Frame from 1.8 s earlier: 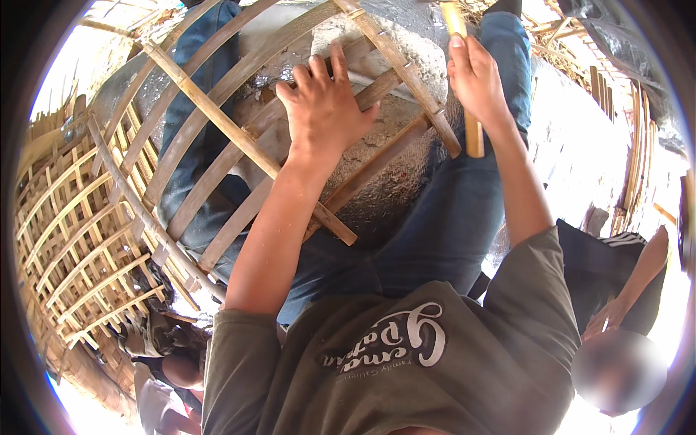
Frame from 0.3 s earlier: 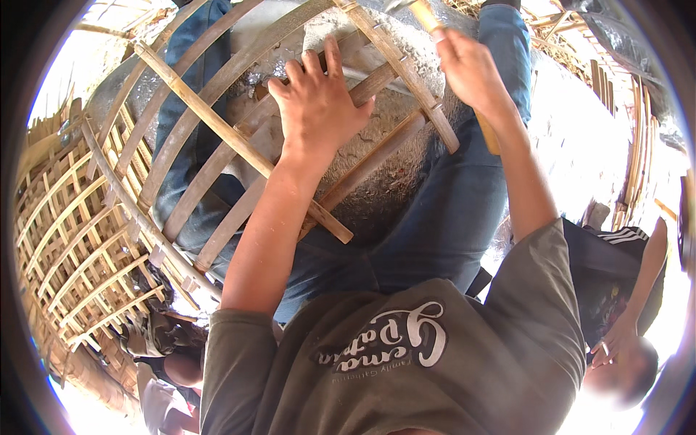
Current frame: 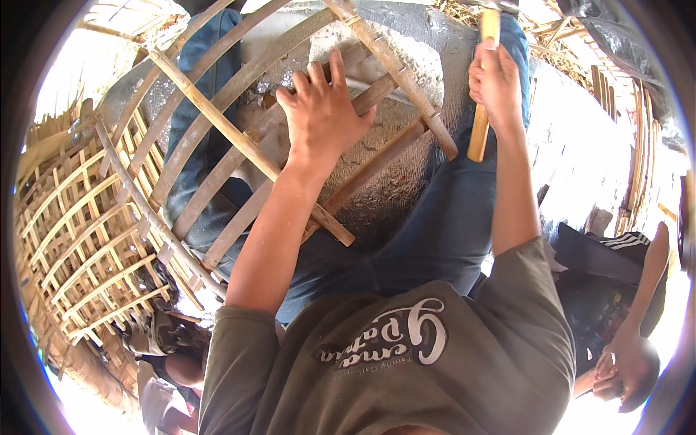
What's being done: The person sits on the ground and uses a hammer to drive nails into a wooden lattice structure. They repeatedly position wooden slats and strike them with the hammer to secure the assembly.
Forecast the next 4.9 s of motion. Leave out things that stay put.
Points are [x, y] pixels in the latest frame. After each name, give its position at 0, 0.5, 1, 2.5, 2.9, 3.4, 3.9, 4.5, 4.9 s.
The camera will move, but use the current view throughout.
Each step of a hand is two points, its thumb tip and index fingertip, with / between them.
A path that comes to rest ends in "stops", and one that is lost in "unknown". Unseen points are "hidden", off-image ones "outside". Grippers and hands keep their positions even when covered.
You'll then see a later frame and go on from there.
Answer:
hammer with wooden handle: [487, 60] [498, 80] [498, 80] [493, 79] [494, 79] [504, 65] [414, 64] [417, 63] [405, 52]
bamboo slat lattice panel: [250, 147] [241, 137] [247, 157] [258, 162] [264, 148] [270, 149] [273, 146] [271, 150] [266, 154]
left hand: [364, 106]/[331, 53] [366, 109]/[336, 49] [377, 148]/[365, 79] [346, 77]/[318, 63] [338, 58]/[310, 51] [347, 57]/[319, 55] [346, 58]/[321, 57] stops
right hand: [485, 41]/[469, 59] [516, 62]/[504, 66] [517, 61]/[505, 65] [510, 58]/[497, 61] [512, 62]/[499, 66] [497, 42]/[488, 55] [400, 67]/[419, 58] [409, 66]/[430, 64] [396, 58]/[420, 57]

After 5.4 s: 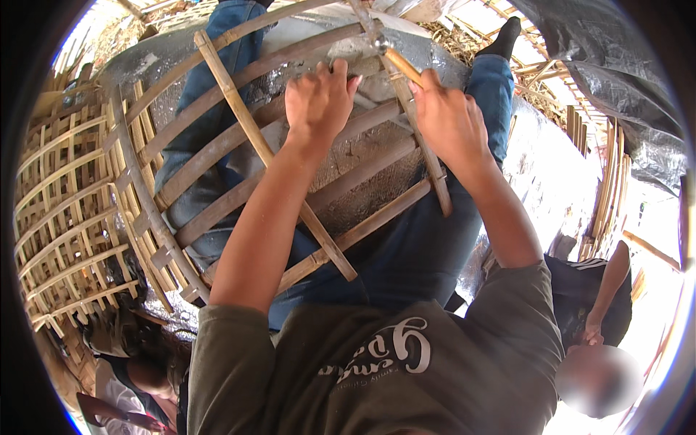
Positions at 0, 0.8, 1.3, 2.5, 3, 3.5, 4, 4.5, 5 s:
hammer with wooden handle: [421, 85] [440, 86] [463, 87] [441, 89] [469, 126] [473, 129] [469, 126] stops
right hand: [412, 89]/[428, 88] [433, 88]/[439, 92] [455, 80]/[454, 87] [428, 77]/[431, 87] [486, 94]/[463, 110] [503, 101]/[475, 110] [499, 98]/[471, 105] stops

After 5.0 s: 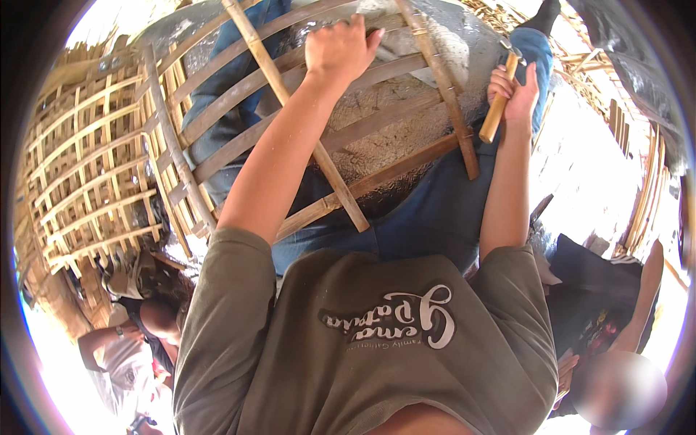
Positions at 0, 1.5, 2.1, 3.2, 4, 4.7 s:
hammer with wooden handle: [501, 89] hidden [500, 92] [510, 93] stops
bamboo slat lattice panel: [286, 103] [284, 106] [283, 105] [277, 45] [295, 52] [325, 42]
left hand: [379, 35]/[353, 27] [374, 35]/[349, 34] [375, 35]/[350, 37] outside outside outside

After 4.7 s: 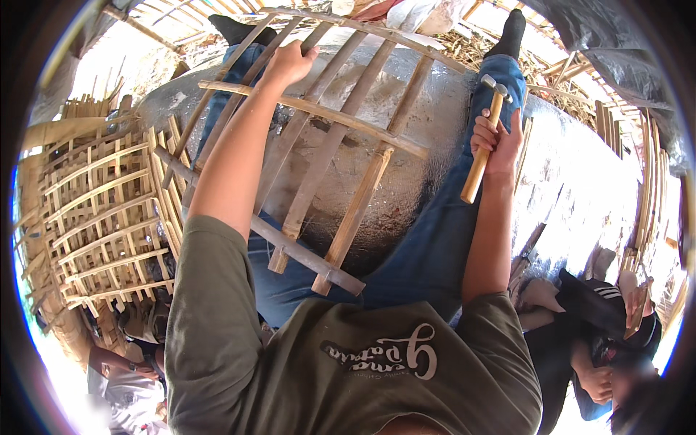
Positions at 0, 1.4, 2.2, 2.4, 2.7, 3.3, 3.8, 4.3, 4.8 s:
hammer with wooden handle: [487, 136] [486, 135] [486, 136] [483, 135] [480, 134] [483, 136] [479, 138] [434, 138] [436, 122]
bamboo slat lattice panel: [307, 107] [295, 120] [290, 108] [298, 102] [304, 94] [303, 76] [297, 76] [296, 74] [291, 72]
left hand: [318, 48]/[302, 48] [292, 135]/[275, 135] [286, 119]/[270, 124] [295, 109]/[277, 118] [296, 87]/[284, 104] [316, 72]/[289, 80] [334, 99]/[287, 77] stops
right hand: [520, 109]/[489, 114] [516, 105]/[485, 113] [514, 103]/[484, 114] [510, 102]/[483, 114] [499, 105]/[476, 114] [503, 107]/[481, 115] [483, 108]/[471, 118] [428, 140]/[442, 137] [430, 132]/[439, 127]

